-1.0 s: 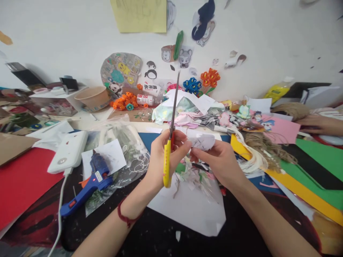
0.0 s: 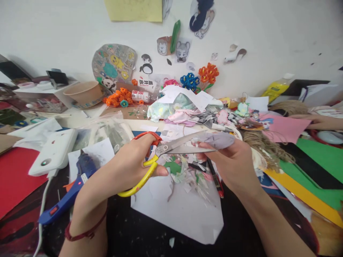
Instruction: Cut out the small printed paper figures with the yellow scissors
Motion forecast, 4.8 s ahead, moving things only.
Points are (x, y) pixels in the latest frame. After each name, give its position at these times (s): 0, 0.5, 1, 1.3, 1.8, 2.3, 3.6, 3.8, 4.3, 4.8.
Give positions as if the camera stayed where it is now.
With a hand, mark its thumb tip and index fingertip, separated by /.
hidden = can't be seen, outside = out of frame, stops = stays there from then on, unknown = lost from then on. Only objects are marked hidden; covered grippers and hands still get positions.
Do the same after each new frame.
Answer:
yellow and red handled scissors: (162, 150) (151, 133) (165, 139) (167, 140) (167, 140) (168, 140) (176, 151) (176, 151) (179, 152) (179, 151)
small printed paper figure: (218, 140) (208, 143) (196, 149) (197, 150) (197, 150) (197, 151) (218, 142) stops
left hand: (168, 166)/(157, 152) (171, 143)/(159, 142) (184, 152)/(174, 152) (186, 154)/(175, 153) (184, 153)/(175, 153) (184, 152)/(174, 152) (186, 173)/(168, 155) (187, 173)/(167, 156) (183, 162)/(170, 155) (182, 165)/(169, 152)
right hand: (198, 144)/(199, 145) (193, 149)/(195, 154) (183, 162)/(181, 157) (182, 160)/(183, 157) (182, 161)/(182, 157) (182, 161)/(183, 158) (197, 151)/(197, 154) (197, 151)/(198, 153) stops

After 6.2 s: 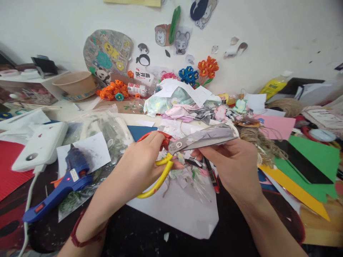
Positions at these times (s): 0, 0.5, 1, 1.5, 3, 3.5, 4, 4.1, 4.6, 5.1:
yellow and red handled scissors: (176, 146) (175, 145) (158, 131) (162, 134) (160, 134) (156, 131) (150, 128) (149, 128) (157, 136) (161, 140)
small printed paper figure: (217, 133) (217, 135) (203, 141) (197, 144) (207, 140) (202, 143) (197, 144) (198, 142) (196, 148) (197, 148)
left hand: (177, 155)/(163, 151) (177, 160)/(166, 143) (187, 148)/(173, 146) (186, 149)/(172, 147) (177, 143)/(168, 146) (177, 136)/(171, 141) (183, 144)/(169, 141) (184, 145)/(171, 142) (187, 162)/(174, 149) (185, 158)/(175, 149)
right hand: (197, 145)/(198, 149) (196, 145)/(197, 146) (188, 150)/(190, 151) (188, 149)/(189, 151) (195, 142)/(198, 151) (189, 150)/(195, 154) (185, 157)/(184, 142) (186, 156)/(186, 146) (183, 167)/(187, 158) (184, 161)/(187, 159)

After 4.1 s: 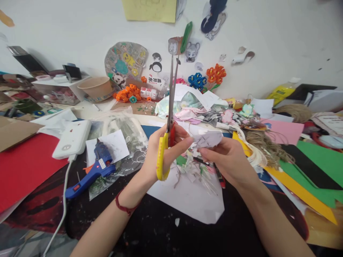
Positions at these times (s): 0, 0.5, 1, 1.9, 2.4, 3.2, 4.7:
yellow and red handled scissors: (169, 126) (175, 133) (178, 136) (170, 135) (172, 136) (166, 127) (177, 147)
small printed paper figure: (208, 139) (207, 144) (208, 144) (205, 141) (199, 149) (199, 143) (229, 136)
left hand: (198, 140)/(186, 138) (199, 154)/(189, 143) (198, 151)/(190, 144) (193, 144)/(186, 139) (194, 147)/(188, 140) (196, 145)/(182, 138) (165, 149)/(162, 158)
right hand: (197, 150)/(197, 142) (196, 159)/(199, 151) (197, 154)/(199, 152) (203, 151)/(202, 154) (201, 155)/(204, 166) (202, 147)/(212, 165) (230, 138)/(239, 136)

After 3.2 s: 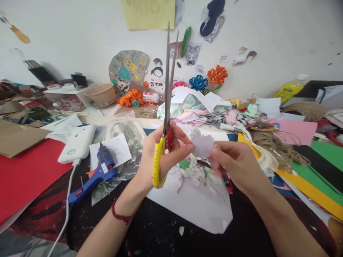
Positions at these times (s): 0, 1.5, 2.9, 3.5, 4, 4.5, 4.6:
yellow and red handled scissors: (166, 128) (179, 149) (180, 150) (162, 127) (158, 129) (167, 136) (164, 134)
small printed paper figure: (202, 144) (234, 137) (234, 137) (211, 142) (197, 143) (200, 145) (200, 144)
left hand: (198, 147)/(183, 140) (166, 152)/(163, 161) (165, 155)/(167, 161) (176, 136)/(180, 157) (186, 147)/(171, 160) (191, 150)/(176, 163) (192, 150)/(177, 162)
right hand: (205, 149)/(216, 168) (234, 139)/(244, 136) (236, 138)/(244, 135) (220, 148)/(213, 146) (205, 153)/(220, 125) (194, 157)/(194, 160) (195, 156)/(194, 158)

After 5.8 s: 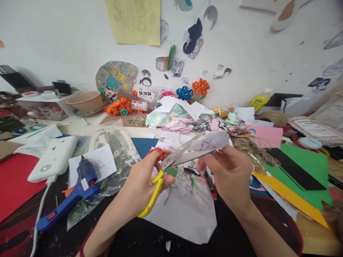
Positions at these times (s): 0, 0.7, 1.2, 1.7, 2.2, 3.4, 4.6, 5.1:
yellow and red handled scissors: (167, 163) (169, 162) (173, 162) (173, 161) (173, 161) (175, 159) (176, 145) (175, 149)
small printed paper figure: (212, 141) (210, 140) (208, 143) (208, 143) (208, 143) (210, 141) (205, 129) (203, 131)
left hand: (173, 173)/(169, 159) (174, 171)/(165, 161) (180, 170)/(169, 163) (182, 171)/(167, 166) (182, 171)/(165, 170) (179, 168)/(166, 169) (174, 152)/(169, 154) (172, 154)/(166, 157)
right hand: (200, 153)/(201, 153) (198, 153)/(198, 149) (194, 157)/(197, 147) (193, 157)/(195, 148) (194, 157)/(196, 148) (197, 154)/(199, 144) (196, 139)/(196, 132) (194, 142)/(193, 135)

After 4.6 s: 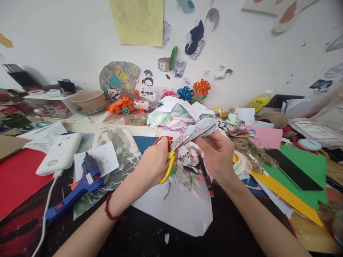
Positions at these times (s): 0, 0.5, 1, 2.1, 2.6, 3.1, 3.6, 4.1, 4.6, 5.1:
small printed paper figure: (204, 128) (201, 130) (205, 130) (206, 129) (204, 129) (203, 131) (202, 132) (202, 133) (203, 133) (205, 136)
left hand: (174, 150)/(169, 151) (172, 152)/(166, 154) (172, 157)/(166, 157) (173, 152)/(165, 153) stops
right hand: (195, 138)/(195, 131) (193, 140)/(193, 133) (194, 141)/(195, 137) (203, 136)/(204, 133) (201, 136)/(202, 136) (199, 138)/(199, 138) (199, 140)/(198, 138) (199, 139)/(199, 137) (199, 140)/(200, 140) (199, 141)/(201, 142)

